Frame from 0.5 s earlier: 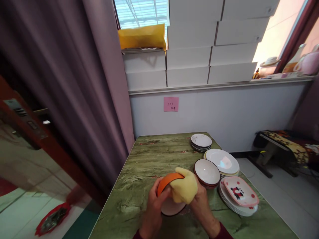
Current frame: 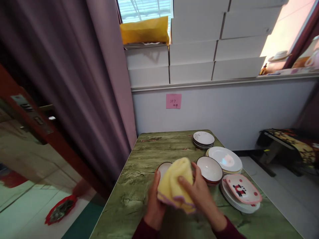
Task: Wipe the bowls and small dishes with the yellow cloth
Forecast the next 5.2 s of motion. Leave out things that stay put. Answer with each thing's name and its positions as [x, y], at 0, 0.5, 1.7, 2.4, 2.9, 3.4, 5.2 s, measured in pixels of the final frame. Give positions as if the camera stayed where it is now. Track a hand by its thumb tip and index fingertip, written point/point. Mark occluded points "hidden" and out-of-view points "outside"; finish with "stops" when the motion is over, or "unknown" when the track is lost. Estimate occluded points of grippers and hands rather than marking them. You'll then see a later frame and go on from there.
orange bowl with white interior: [167, 177] [172, 182] [173, 184] [173, 184] [173, 189] hidden [175, 192]
yellow cloth: [177, 185] [173, 188] [190, 185] [174, 186] [186, 204] [173, 186] [176, 192]
left hand: [160, 171]/[167, 169] [171, 177]/[172, 178] [166, 175]/[171, 172] [166, 182]/[170, 177] [165, 185]/[172, 180] [166, 187]/[171, 180] [176, 198]/[170, 182]
right hand: [182, 177]/[192, 162] [176, 202]/[173, 178] [192, 187]/[188, 172] [174, 191]/[169, 181] [185, 194]/[181, 188] [170, 207]/[170, 180] [185, 193]/[181, 179]

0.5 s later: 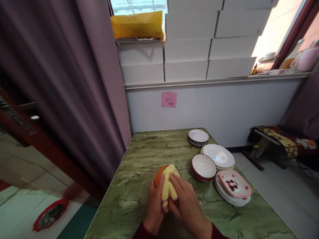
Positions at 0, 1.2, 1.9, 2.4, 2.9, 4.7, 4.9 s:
orange bowl with white interior: [167, 181] [168, 182] [169, 182] [169, 187] hidden [171, 190] [170, 189]
yellow cloth: [168, 187] [185, 183] [169, 184] [181, 202] [168, 185] [172, 190] [179, 186]
left hand: [167, 176]/[167, 176] [162, 173]/[166, 171] [161, 181]/[166, 176] [160, 183]/[167, 179] [162, 186]/[166, 179] [172, 196]/[166, 180] [168, 192]/[163, 178]
right hand: [171, 200]/[169, 176] [187, 184]/[183, 170] [169, 189]/[165, 180] [180, 192]/[177, 186] [165, 205]/[166, 178] [180, 191]/[177, 177] [181, 188]/[184, 174]

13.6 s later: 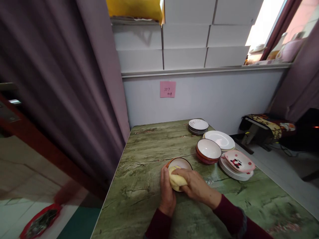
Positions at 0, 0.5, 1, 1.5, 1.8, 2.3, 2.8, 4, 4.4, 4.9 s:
orange bowl with white interior: [172, 173] [177, 175] [167, 175] [171, 171] [174, 169] [179, 164] [183, 157] [179, 158] [180, 156] [188, 156]
yellow cloth: [177, 179] [181, 164] [169, 178] [180, 181] [177, 181] [186, 177] [186, 154] [223, 163] [183, 150] [203, 158]
right hand: [182, 186]/[171, 178] [186, 174]/[176, 161] [174, 185]/[173, 165] [179, 169]/[179, 167] [184, 170]/[182, 159] [185, 165]/[180, 161] [194, 160]/[187, 153] [217, 147]/[209, 137] [188, 167]/[181, 150] [199, 135]/[191, 132]

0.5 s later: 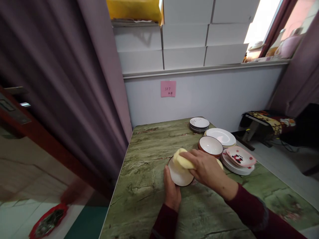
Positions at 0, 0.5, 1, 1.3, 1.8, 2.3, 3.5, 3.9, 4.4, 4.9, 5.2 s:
orange bowl with white interior: [180, 171] [171, 172] [175, 167] [178, 164] [183, 159] [186, 153] [182, 154] [183, 152] [191, 151] [176, 152] [172, 152]
yellow cloth: [184, 160] [174, 174] [184, 175] [181, 175] [190, 171] [189, 150] [224, 157] [186, 146] [205, 153] [191, 167] [194, 170]
left hand: [167, 167]/[173, 161] [159, 170]/[166, 164] unknown
right hand: [190, 169]/[180, 157] [178, 180]/[177, 161] [183, 164]/[183, 162] [187, 165]/[185, 154] [189, 160]/[183, 157] [197, 155]/[189, 149] [218, 142]/[210, 133] [192, 161]/[184, 146] [200, 131]/[192, 129] [196, 148]/[195, 149] [191, 158]/[193, 147]

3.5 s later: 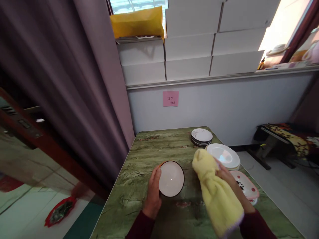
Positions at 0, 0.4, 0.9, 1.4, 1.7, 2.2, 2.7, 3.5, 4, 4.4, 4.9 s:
orange bowl with white interior: [171, 179] [171, 178] [176, 183] [167, 174] [163, 172] [178, 180] [174, 180] [175, 178] [178, 181] [180, 182] [180, 187]
yellow cloth: [216, 191] [171, 176] [193, 185] [180, 193] [181, 199] [181, 200] [178, 176] [182, 203] [188, 191] [184, 203] [179, 174]
left hand: [160, 170]/[162, 165] [178, 187]/[169, 166] [171, 186]/[158, 161] [165, 175]/[171, 171] [159, 170]/[163, 167] [175, 176]/[172, 174] [169, 170]/[168, 170] [170, 171]/[169, 169] [167, 172]/[170, 170] [171, 171]/[173, 169] [171, 171]/[174, 170]
right hand: [211, 172]/[205, 157] [175, 195]/[167, 178] [190, 159]/[186, 152] [187, 173]/[190, 170] [180, 185]/[186, 170] [177, 182]/[175, 173] [184, 187]/[173, 181] [174, 192]/[170, 178] [184, 179]/[184, 166] [188, 203]/[172, 189] [179, 182]/[172, 176]

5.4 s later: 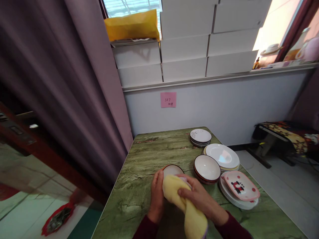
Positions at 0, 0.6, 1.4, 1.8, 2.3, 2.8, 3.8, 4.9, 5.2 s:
orange bowl with white interior: [173, 179] [177, 182] [176, 188] [169, 179] [174, 183] [180, 188] [182, 182] [164, 176] [163, 178]
yellow cloth: [185, 202] [186, 205] [193, 185] [186, 202] [189, 195] [188, 175] [195, 170] [185, 203] [198, 189]
left hand: [163, 172]/[166, 171] [165, 172]/[167, 170] [179, 194]/[163, 165] [162, 176]/[169, 173] unknown
right hand: [180, 193]/[172, 178] [182, 206]/[172, 190] [189, 169]/[184, 157] [188, 174]/[189, 166] [186, 180]/[192, 166] [194, 185]/[190, 173] [192, 178]/[199, 161] [181, 192]/[175, 189] [205, 185]/[198, 172]

